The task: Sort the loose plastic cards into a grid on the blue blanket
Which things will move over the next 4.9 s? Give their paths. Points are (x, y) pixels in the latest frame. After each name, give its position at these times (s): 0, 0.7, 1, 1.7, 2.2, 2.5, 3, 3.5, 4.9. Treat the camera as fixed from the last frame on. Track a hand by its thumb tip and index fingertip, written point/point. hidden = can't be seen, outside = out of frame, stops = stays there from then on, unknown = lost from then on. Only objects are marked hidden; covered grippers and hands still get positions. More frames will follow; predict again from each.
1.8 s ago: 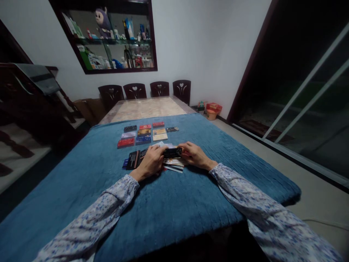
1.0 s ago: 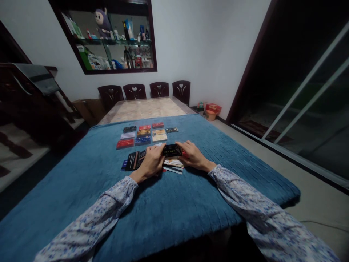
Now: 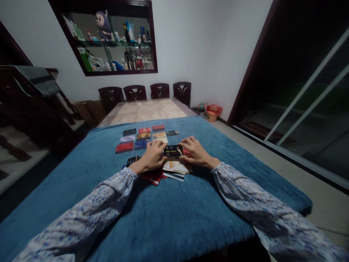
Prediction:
black card with gold lettering: (173, 151) (173, 143) (173, 137) (173, 134) stops
left hand: (164, 157)/(169, 147) (166, 148)/(169, 142) (167, 144)/(169, 138) (168, 139)/(169, 135) (168, 138)/(167, 136) (167, 137)/(167, 136) (168, 138)/(169, 135) (168, 137)/(169, 136) (163, 146)/(167, 144)
right hand: (179, 157)/(176, 146) (178, 148)/(175, 140) (178, 143)/(174, 136) (179, 137)/(175, 132) (178, 136)/(175, 132) (178, 136)/(176, 133) (179, 136)/(175, 132) (178, 136)/(175, 132) (180, 140)/(178, 143)

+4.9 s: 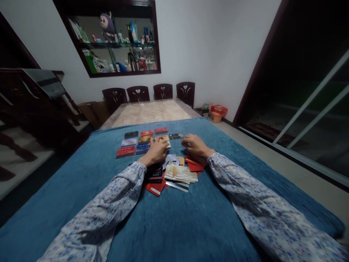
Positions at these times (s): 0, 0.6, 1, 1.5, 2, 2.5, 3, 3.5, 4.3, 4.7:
black card with white text and stripe: hidden hidden hidden hidden (132, 176) (135, 175) (136, 175) (134, 170) (132, 169) (132, 166)
left hand: (166, 150)/(170, 148) (159, 158)/(163, 154) (146, 166)/(150, 161) (137, 176)/(138, 168) (139, 184)/(135, 176) (135, 185)/(138, 179) (128, 181)/(135, 179) (123, 176)/(131, 169) (123, 177)/(125, 169) (123, 176)/(125, 167)
right hand: (184, 144)/(182, 147) (174, 151)/(173, 153) (161, 159)/(159, 159) (146, 169)/(140, 165) (144, 172)/(134, 169) (145, 173)/(141, 170) (144, 168)/(139, 170) (143, 165)/(138, 161) (144, 169)/(136, 161) (144, 169)/(136, 159)

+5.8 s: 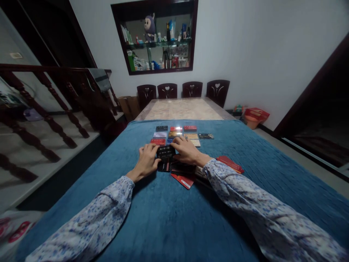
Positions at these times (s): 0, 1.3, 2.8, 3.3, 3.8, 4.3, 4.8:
black card with white text and stripe: (166, 152) (161, 130) (162, 127) stops
left hand: (158, 159)/(160, 148) (155, 137)/(158, 131) (158, 132)/(160, 129) (157, 132)/(159, 131) (156, 133)/(159, 130) (156, 133)/(159, 127) (157, 128)/(159, 127)
right hand: (175, 156)/(170, 147) (168, 136)/(167, 133) (167, 130)/(167, 130) (168, 131)/(166, 129) (167, 131)/(166, 129) (167, 131)/(166, 125) (170, 127)/(168, 126)

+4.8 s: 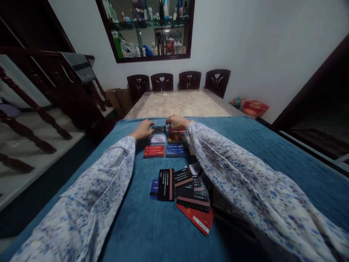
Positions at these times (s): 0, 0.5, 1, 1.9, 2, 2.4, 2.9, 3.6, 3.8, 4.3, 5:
left hand: (152, 130)/(154, 127) (158, 132)/(159, 134) (168, 142)/(170, 144) (196, 167)/(199, 170) (199, 170)/(203, 172) (217, 185)/(218, 184) (230, 210)/(233, 196) (225, 205)/(225, 201) (226, 207)/(223, 202) (226, 213)/(225, 211) (225, 209)/(222, 209)
right hand: (168, 128)/(166, 126) (176, 132)/(173, 133) (188, 138)/(186, 140) (217, 161)/(214, 163) (221, 164)/(217, 166) (232, 175)/(230, 177) (237, 184)/(234, 186) (241, 205)/(235, 198) (243, 218)/(236, 202) (248, 219)/(241, 213) (252, 215)/(244, 212)

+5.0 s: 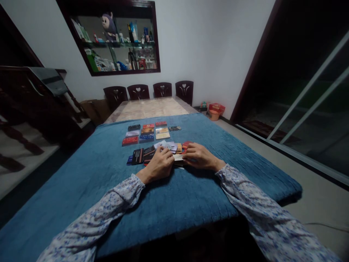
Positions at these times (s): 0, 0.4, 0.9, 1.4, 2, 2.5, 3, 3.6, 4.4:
black and gold card with cream back: (177, 158) (176, 156) (176, 154) (176, 153) (176, 151) (176, 148) (176, 143) (176, 137) (176, 129)
left hand: (172, 161)/(172, 164) (169, 154)/(174, 152) (166, 157)/(173, 151) (169, 160)/(173, 148) (167, 158)/(172, 146) (167, 155)/(172, 144) (168, 149)/(172, 142) (170, 142)/(173, 137) (171, 134)/(172, 131)
right hand: (184, 159)/(182, 161) (185, 152)/(179, 151) (184, 155)/(177, 149) (183, 156)/(178, 146) (183, 157)/(179, 145) (183, 153)/(179, 143) (183, 147)/(180, 140) (183, 140)/(179, 134) (182, 132)/(179, 130)

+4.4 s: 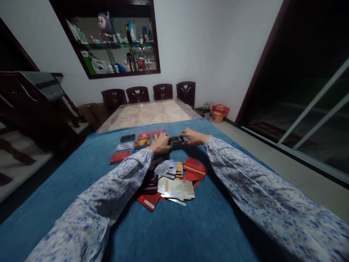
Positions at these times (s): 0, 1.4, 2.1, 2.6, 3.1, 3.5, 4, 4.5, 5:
left hand: (170, 147)/(171, 143) (169, 144)/(170, 141) (169, 144)/(169, 141) (170, 144)/(171, 141) (174, 147)/(178, 143) (178, 158)/(182, 153) (184, 168)/(190, 164) (183, 173)/(190, 172) (184, 173)/(189, 174)
right hand: (183, 144)/(180, 141) (182, 141)/(179, 139) (181, 141)/(178, 139) (182, 141)/(179, 138) (191, 140)/(190, 143) (194, 149)/(193, 150) (199, 163)/(197, 160) (199, 175)/(199, 172) (206, 174)/(201, 175)

